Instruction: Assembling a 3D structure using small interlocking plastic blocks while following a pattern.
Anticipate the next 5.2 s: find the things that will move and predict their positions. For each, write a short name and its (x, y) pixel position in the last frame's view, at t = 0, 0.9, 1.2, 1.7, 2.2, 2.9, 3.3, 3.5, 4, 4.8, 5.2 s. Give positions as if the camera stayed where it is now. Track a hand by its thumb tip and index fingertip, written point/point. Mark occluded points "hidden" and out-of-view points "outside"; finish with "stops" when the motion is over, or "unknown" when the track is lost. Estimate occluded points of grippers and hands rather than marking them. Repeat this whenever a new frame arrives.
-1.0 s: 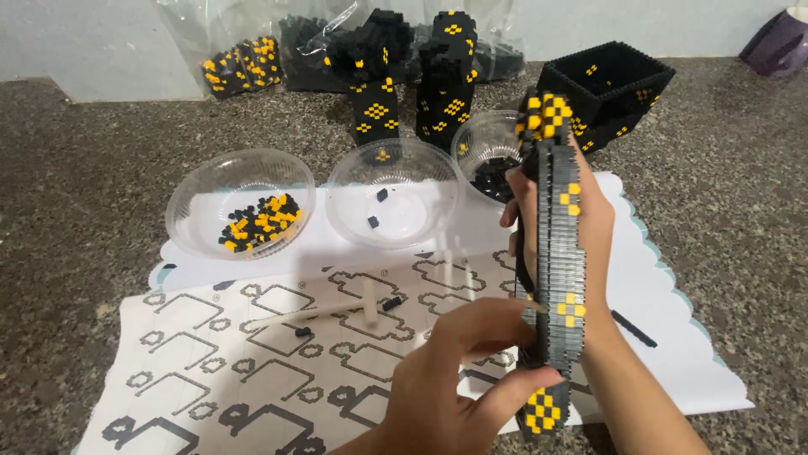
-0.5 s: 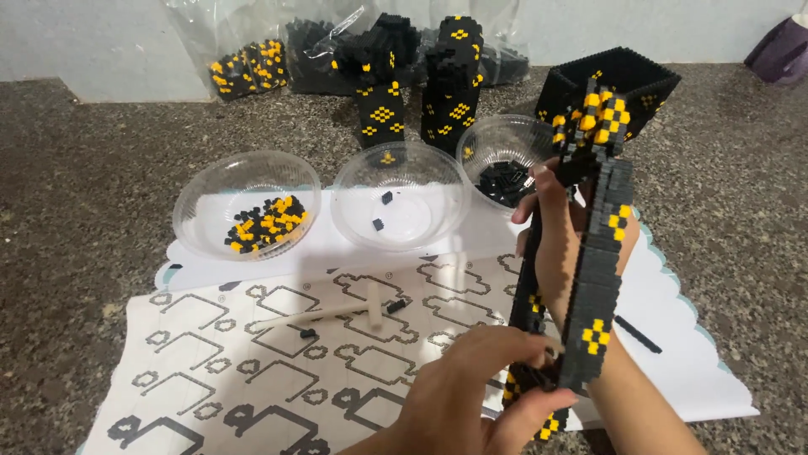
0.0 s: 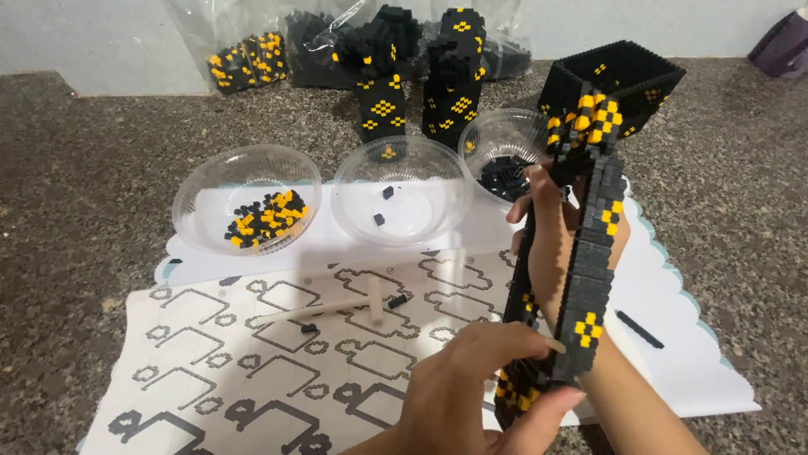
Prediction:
black and yellow block frame: (568, 263) (595, 232) (607, 235) (590, 268) (570, 276) (538, 279) (554, 262) (578, 241) (581, 215) (562, 209) (597, 214)
left hand: (568, 392)/(540, 342) (501, 314)/(481, 294) (520, 327)/(492, 303) (569, 379)/(555, 334) (565, 379)/(551, 329) (561, 378)/(529, 348) (553, 364)/(509, 334) (521, 337)/(501, 315) (472, 287)/(468, 257) (457, 274)/(460, 251) (494, 309)/(496, 268)
right hand: (542, 171)/(532, 166) (631, 161)/(735, 132) (622, 157)/(731, 135) (598, 160)/(546, 170) (521, 178)/(554, 163) (477, 201)/(484, 231) (525, 177)/(565, 141) (570, 170)/(649, 123) (631, 172)/(724, 122) (620, 167)/(715, 111) (616, 154)/(721, 116)

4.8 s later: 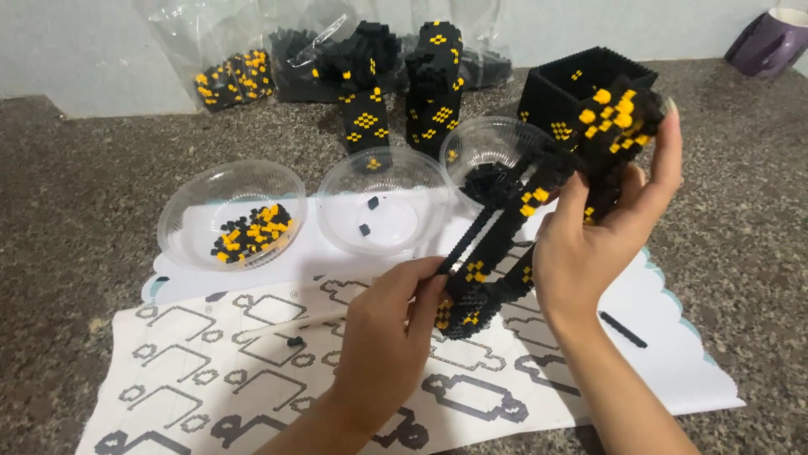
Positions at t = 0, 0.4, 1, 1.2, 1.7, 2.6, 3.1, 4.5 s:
black and yellow block frame: (537, 217) (569, 222) (538, 295) (510, 310) (539, 287) (455, 315) (490, 306) (505, 272)
left hand: (439, 284)/(442, 261) (473, 318)/(473, 278) (466, 310)/(445, 261) (411, 271)/(402, 243) (411, 255)/(403, 250) (412, 251)/(383, 234) (405, 248)/(380, 233) (487, 338)/(517, 327)
right hand: (592, 174)/(674, 120) (588, 161)/(682, 124) (472, 209)/(437, 228) (429, 249)/(405, 254) (445, 248)/(443, 267) (413, 255)/(406, 278) (414, 258)/(403, 270) (419, 264)/(399, 248)

